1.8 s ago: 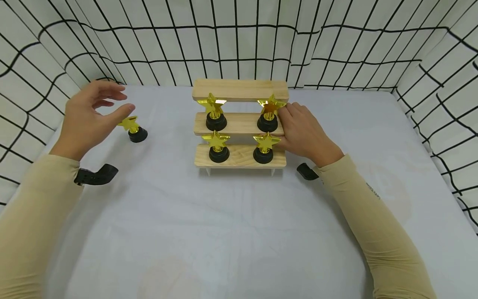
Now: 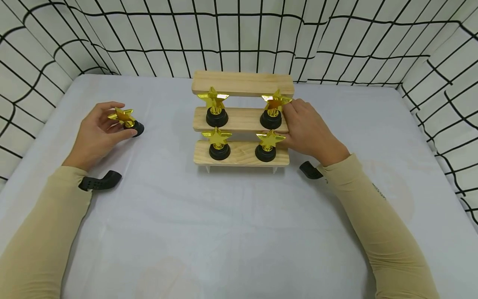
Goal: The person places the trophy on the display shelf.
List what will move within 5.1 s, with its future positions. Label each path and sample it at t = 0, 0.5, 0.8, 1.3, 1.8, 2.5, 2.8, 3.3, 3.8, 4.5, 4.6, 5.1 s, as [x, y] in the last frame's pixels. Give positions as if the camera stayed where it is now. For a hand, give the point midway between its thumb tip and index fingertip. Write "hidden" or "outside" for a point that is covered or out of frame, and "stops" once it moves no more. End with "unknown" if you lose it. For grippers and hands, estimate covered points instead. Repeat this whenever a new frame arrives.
gold star trophy with black base: [128, 122] [128, 123] [128, 122] [128, 120] [139, 124] [140, 124] [138, 122] [137, 119] [134, 111] [143, 77] [146, 71] [171, 55]
left hand: [124, 121] [123, 123] [124, 123] [122, 120] [126, 118] [133, 123] [133, 123] [134, 120] [130, 112] [137, 79] [141, 74] [167, 58]

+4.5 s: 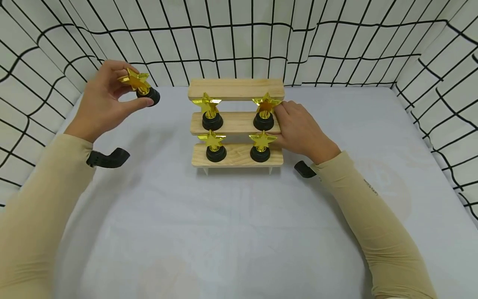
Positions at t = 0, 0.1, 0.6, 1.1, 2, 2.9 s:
gold star trophy with black base: [143, 86] [145, 81] [167, 66] [193, 62] [223, 67] [231, 73]
left hand: [138, 89] [141, 84] [164, 69] [189, 64] [218, 69] [219, 78]

